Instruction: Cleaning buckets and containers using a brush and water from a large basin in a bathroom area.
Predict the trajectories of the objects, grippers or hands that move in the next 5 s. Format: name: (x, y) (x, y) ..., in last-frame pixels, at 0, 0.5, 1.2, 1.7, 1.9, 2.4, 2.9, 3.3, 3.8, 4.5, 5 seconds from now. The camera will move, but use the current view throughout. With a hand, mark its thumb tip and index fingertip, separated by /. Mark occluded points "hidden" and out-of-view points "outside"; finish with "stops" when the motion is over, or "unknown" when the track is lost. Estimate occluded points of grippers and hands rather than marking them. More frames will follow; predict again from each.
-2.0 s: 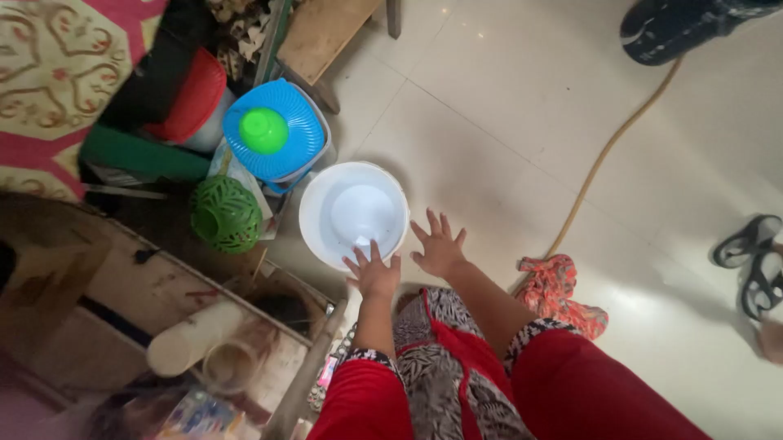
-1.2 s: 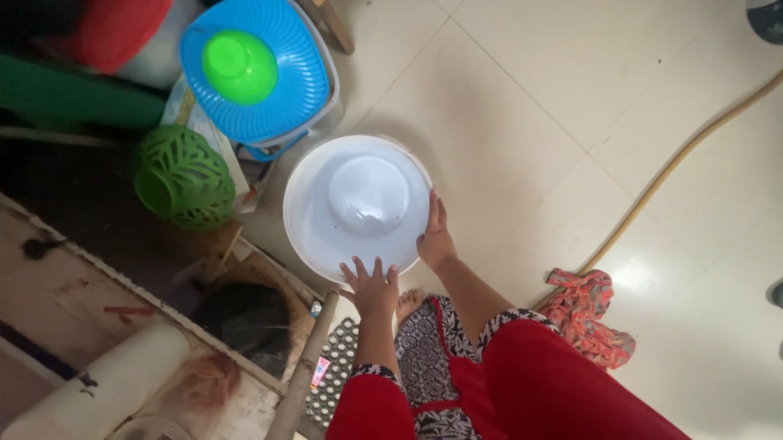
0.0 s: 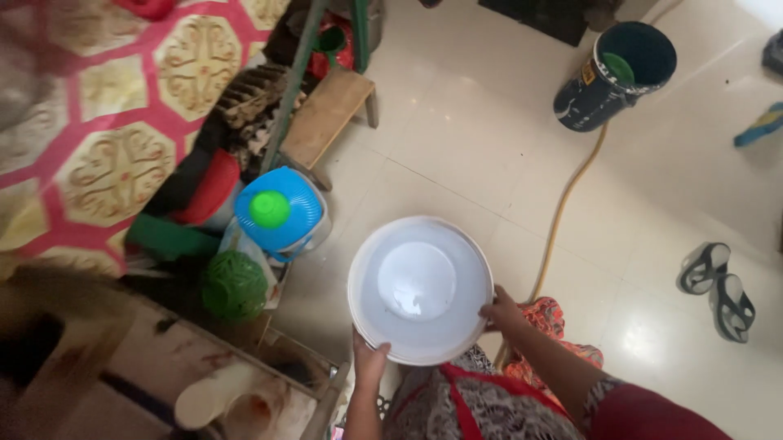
white paint bucket: (420, 291) (403, 291) (416, 408) outside outside outside outside outside outside outside outside
left hand: (387, 344)/(365, 318) (385, 362)/(353, 341) outside outside outside outside outside outside outside outside outside
right hand: (480, 310)/(485, 286) (469, 281)/(462, 254) (445, 345)/(420, 322) outside outside outside outside outside outside outside outside

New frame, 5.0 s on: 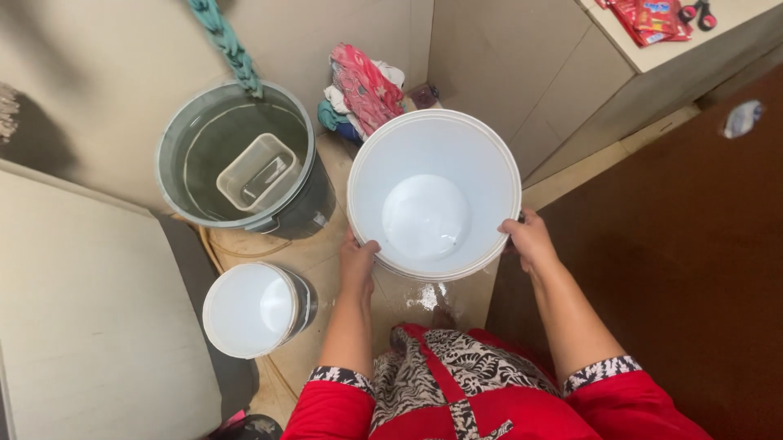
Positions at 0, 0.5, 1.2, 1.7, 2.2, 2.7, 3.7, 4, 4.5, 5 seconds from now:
white paint bucket: (433, 196) (476, 154) (471, 137) (462, 150) (440, 179) (460, 166) (467, 158) stops
dark blue bucket: (404, 205) (404, 205) (404, 205) (404, 205) (404, 205) (404, 205) (404, 205) (378, 230) (378, 231) (368, 237)
left hand: (377, 246)/(364, 218) (407, 175)/(403, 153) (424, 157)/(405, 140) (423, 172)/(407, 166) (406, 187)/(392, 174) (418, 193)/(413, 185) (385, 208)/(375, 195) (329, 216)/(326, 227) (328, 227)/(339, 239) (309, 239)/(318, 248)
right hand: (502, 227)/(510, 209) (522, 174)/(539, 161) (504, 156)/(523, 146) (492, 166)/(506, 161) (466, 192)/(475, 194) (476, 180)/(486, 185) (405, 204)/(413, 185) (392, 203)/(391, 178) (386, 203)/(387, 178) (375, 207)/(373, 188)

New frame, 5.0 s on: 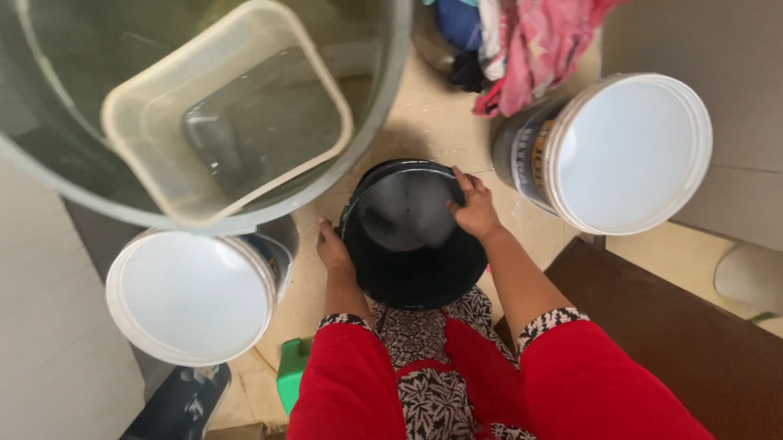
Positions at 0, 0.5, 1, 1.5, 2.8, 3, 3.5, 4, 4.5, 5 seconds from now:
dark blue bucket: (412, 233) (377, 245) (338, 246) (230, 266) (216, 259) stops
white paint bucket: (197, 293) (203, 284) (220, 320) (242, 414) (425, 279) (440, 225) (429, 174) (413, 172) stops
left hand: (320, 218)/(328, 219) (254, 284)/(274, 261) (283, 341)/(287, 331) (306, 436)/(305, 426) (357, 343)/(338, 317) (366, 271)/(356, 242) (382, 226)/(352, 199) (486, 280)/(489, 256) (484, 260)/(501, 245) (491, 274)/(494, 256)
right hand: (448, 205)/(455, 166) (437, 195)/(442, 183) (392, 197)/(395, 186) (286, 242)/(301, 226) (516, 291)/(518, 233) (521, 250)/(533, 203) (505, 219)/(514, 185) (495, 278)/(507, 272) (484, 255)/(519, 257) (498, 267)/(502, 266)

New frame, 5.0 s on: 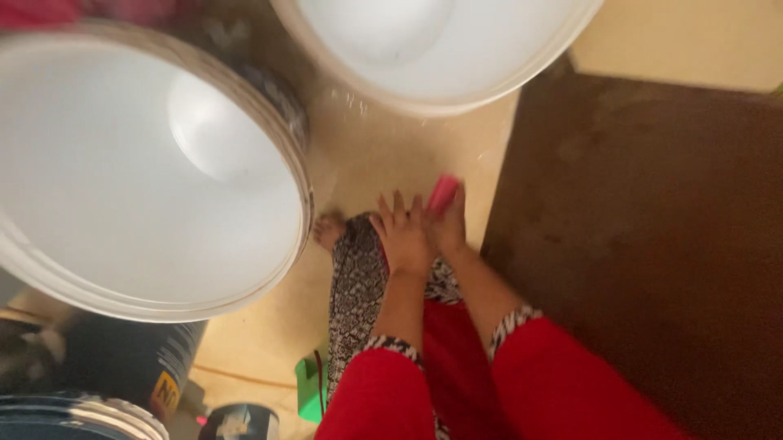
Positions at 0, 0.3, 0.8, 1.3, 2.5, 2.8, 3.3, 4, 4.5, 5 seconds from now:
pink scrub brush: (442, 196) (500, 284) outside hidden hidden hidden hidden hidden hidden hidden
left hand: (423, 219)/(414, 194) (470, 302)/(463, 255) outside unknown
right hand: (440, 191)/(451, 181) (474, 294)/(507, 270) outside unknown

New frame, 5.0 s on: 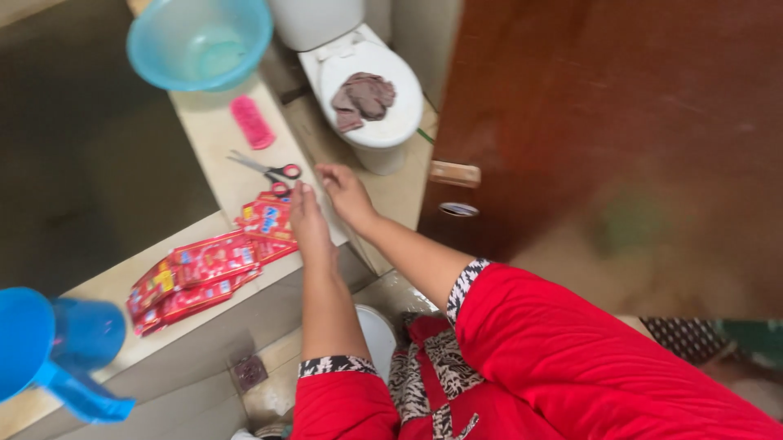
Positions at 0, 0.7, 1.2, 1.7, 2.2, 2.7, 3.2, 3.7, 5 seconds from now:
left hand: (306, 188)/(301, 180) (335, 204)/(328, 196) (324, 255)/(314, 247) (342, 246)/(328, 242) (354, 225)/(342, 220) (373, 244)/(363, 236) (355, 254)/(347, 245) (352, 257)/(342, 249) (351, 263)/(342, 255)
right hand: (325, 180)/(318, 166) (363, 216)/(355, 203) (361, 245)/(351, 236) (368, 241)/(356, 235) (378, 243)/(367, 233) (387, 259)/(379, 251) (384, 266)/(377, 255) (379, 269)/(372, 257) (376, 273)/(370, 261)

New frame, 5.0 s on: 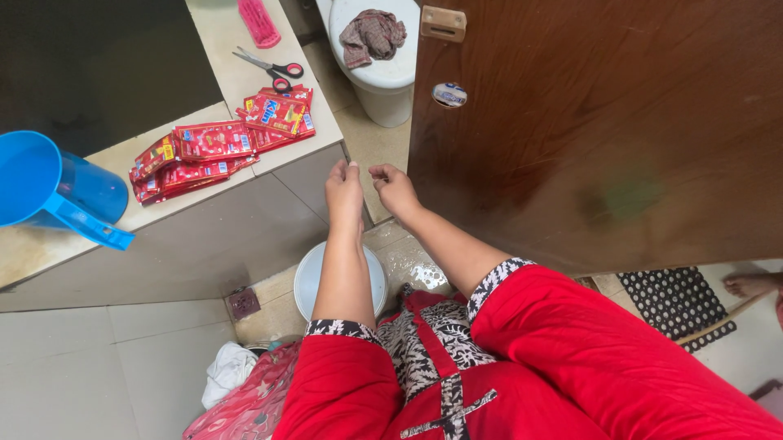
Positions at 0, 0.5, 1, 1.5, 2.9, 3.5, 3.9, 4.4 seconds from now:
left hand: (352, 163)/(344, 161) (338, 167)/(330, 164) (325, 175)/(319, 173) (318, 178)/(312, 175) (260, 175)/(258, 175) (252, 152)/(255, 149) (219, 163)/(221, 161) (208, 244)/(210, 239)
right hand: (375, 180)/(370, 170) (366, 185)/(360, 174) (353, 190)/(348, 180) (345, 187)/(342, 166) (318, 170)/(323, 157) (321, 186)/(328, 176) (318, 181)/(324, 171) (279, 190)/(301, 170)

